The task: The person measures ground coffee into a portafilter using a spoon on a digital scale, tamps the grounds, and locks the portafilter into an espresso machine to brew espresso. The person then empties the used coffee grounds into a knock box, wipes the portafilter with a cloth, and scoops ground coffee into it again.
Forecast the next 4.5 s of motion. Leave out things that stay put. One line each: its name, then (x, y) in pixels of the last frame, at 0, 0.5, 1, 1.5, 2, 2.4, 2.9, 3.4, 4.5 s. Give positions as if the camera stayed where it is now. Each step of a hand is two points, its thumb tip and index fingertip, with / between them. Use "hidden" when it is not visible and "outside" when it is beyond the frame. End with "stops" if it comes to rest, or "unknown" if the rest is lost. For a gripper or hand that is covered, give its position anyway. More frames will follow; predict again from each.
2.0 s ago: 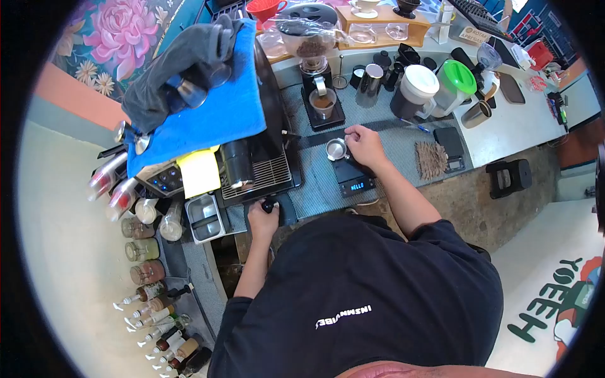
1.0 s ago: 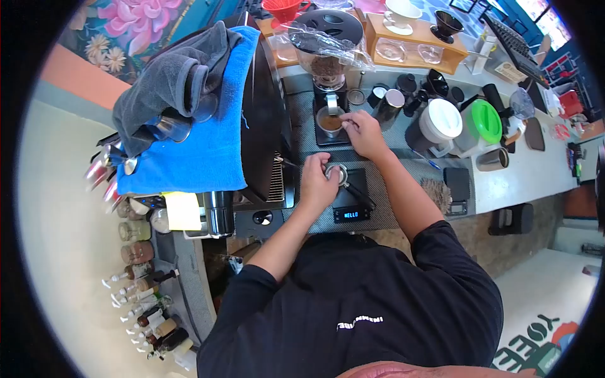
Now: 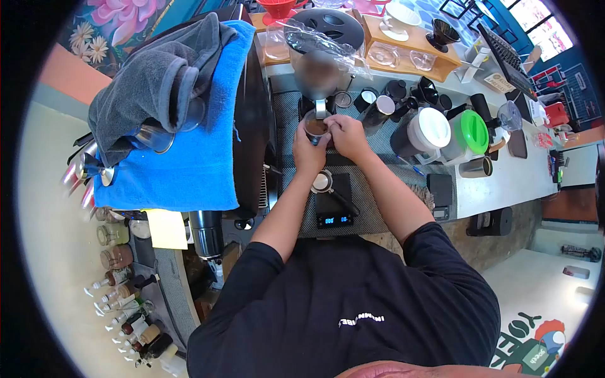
metal spoon: hidden hidden hidden (330, 126) (329, 126) (327, 126) (331, 127) (331, 126) (331, 180)
left hand: (328, 137)/(305, 119) (328, 137)/(307, 121) (330, 139)/(308, 119) (328, 138)/(309, 121) (327, 138)/(310, 122) (328, 140)/(308, 122) (330, 142)/(306, 122) (305, 150)/(303, 143) (293, 180)/(304, 171)
right hand: (331, 123)/(328, 121) (332, 129)/(326, 124) (334, 126)/(330, 123) (338, 121)/(335, 119) (332, 128)/(328, 124) (336, 126)/(332, 122) (343, 121)/(339, 120) (346, 119)/(341, 118) (344, 174)/(339, 171)

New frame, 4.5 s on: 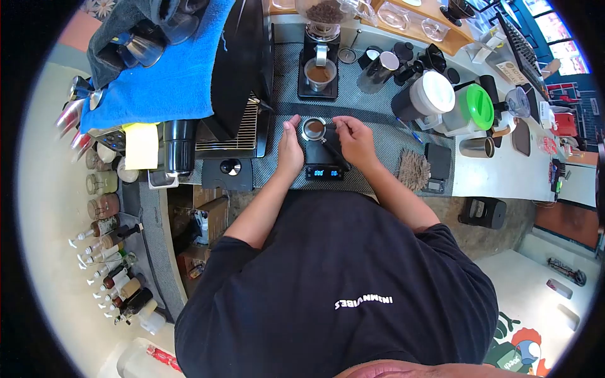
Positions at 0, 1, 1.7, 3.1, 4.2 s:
metal spoon: (324, 127) (330, 112) (327, 73) (327, 124) (330, 127)
left hand: (284, 122)/(297, 117) (309, 118)/(295, 105) (330, 82)/(302, 62) (280, 115)/(294, 105) (284, 120)/(296, 110)
right hand: (338, 122)/(334, 119) (352, 109)/(345, 107) (334, 70)/(333, 69) (339, 121)/(334, 119) (345, 124)/(340, 120)

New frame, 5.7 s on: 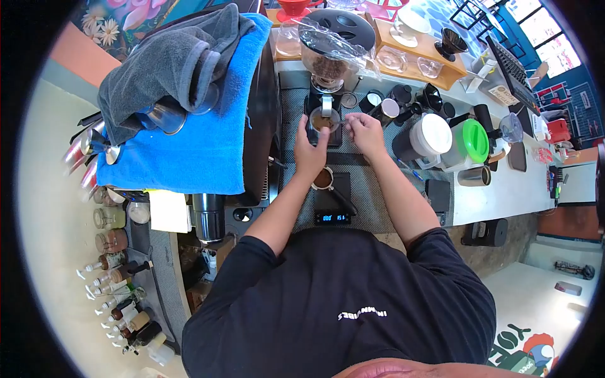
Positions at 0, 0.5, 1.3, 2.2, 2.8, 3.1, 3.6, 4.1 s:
metal spoon: (337, 123) (338, 145) (335, 176) (337, 177) (331, 161) (330, 118) (336, 126) (336, 124)
left hand: (326, 130)/(303, 116) (297, 161)/(298, 150) (297, 176)/(300, 163) (298, 174)/(301, 163) (300, 163)/(297, 152) (322, 135)/(303, 121) (321, 133)/(305, 120) (301, 150)/(299, 140)
right hand: (350, 117)/(344, 117) (361, 140)/(353, 138) (349, 172)/(345, 171) (351, 172)/(346, 170) (355, 155)/(348, 155) (341, 116)/(339, 114) (345, 119)/(344, 118) (349, 120)/(347, 118)

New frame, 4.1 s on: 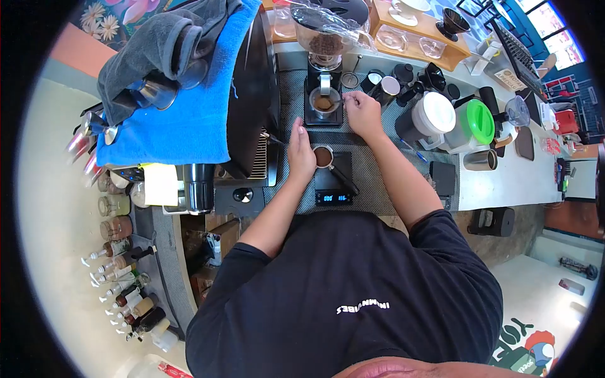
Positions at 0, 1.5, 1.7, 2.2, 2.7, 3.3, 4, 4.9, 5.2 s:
portafilter with black handle: (331, 167) (331, 167) (331, 167) (331, 167) (331, 167) (331, 167) (330, 167) (256, 222) (236, 225)
metal spoon: (335, 102) (334, 103) (343, 135) (338, 158) (340, 133) (329, 102) hidden hidden hidden
left hand: (299, 128)/(298, 118) (288, 155)/(297, 144) (292, 151)/(301, 142) (298, 150)/(307, 142) (296, 149)/(306, 141) (291, 159)/(302, 149) (315, 204)/(320, 195) (273, 250)/(280, 243) (250, 250)/(257, 251)
right hand: (348, 97)/(345, 96) (352, 107)/(349, 103) (363, 138)/(359, 135) (351, 163)/(349, 159) (364, 140)/(360, 137) (341, 107)/(342, 100) (350, 177)/(354, 168) (255, 240)/(270, 234) (234, 241)/(249, 237)

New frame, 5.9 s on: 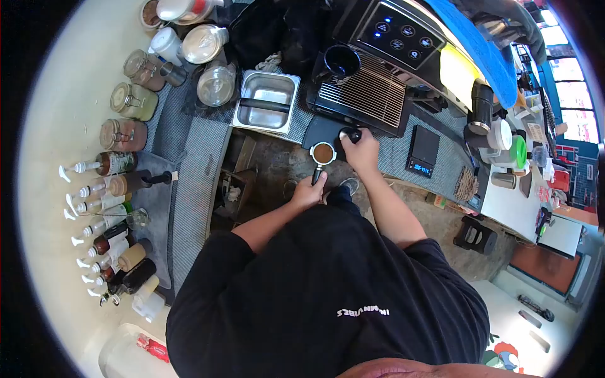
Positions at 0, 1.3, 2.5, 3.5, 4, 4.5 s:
metal tamper with black handle: (351, 135) (322, 152) (319, 153) (318, 154) (322, 150) (315, 155)
right hand: (344, 135)/(355, 134) (321, 160)/(326, 146) (319, 162)/(324, 153) (319, 170)/(325, 157) (325, 154)/(329, 148) (324, 164)/(326, 156)

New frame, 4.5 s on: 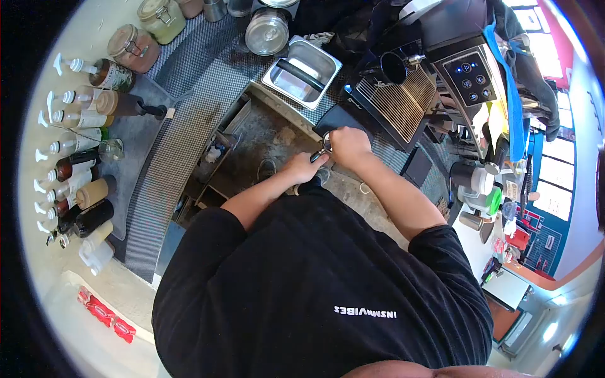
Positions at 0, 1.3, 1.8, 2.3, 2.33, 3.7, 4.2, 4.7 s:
portafilter with black handle: (322, 150) (312, 143) (328, 137) (384, 150) (388, 148) (416, 122) (403, 117) (403, 117)
metal tamper with black handle: (329, 141) (346, 123) (357, 133) stops
dark blue mug: (389, 69) (389, 69) (389, 69) (389, 69) (389, 69) (389, 69) (389, 69) (396, 81)
left hand: (327, 156)/(312, 166) (308, 166)/(296, 172) (330, 168)/(315, 174) (375, 204)/(375, 192) (374, 205)/(373, 195) (356, 170)/(357, 165) (364, 75)/(359, 65) (382, 86)/(380, 88)
right hand: (334, 152)/(338, 146) (345, 129)/(355, 120) (342, 152)/(365, 129) (382, 163)/(368, 164) (387, 160)/(375, 161) (431, 120)/(426, 119) (399, 184)/(429, 190) (405, 181)/(425, 192)

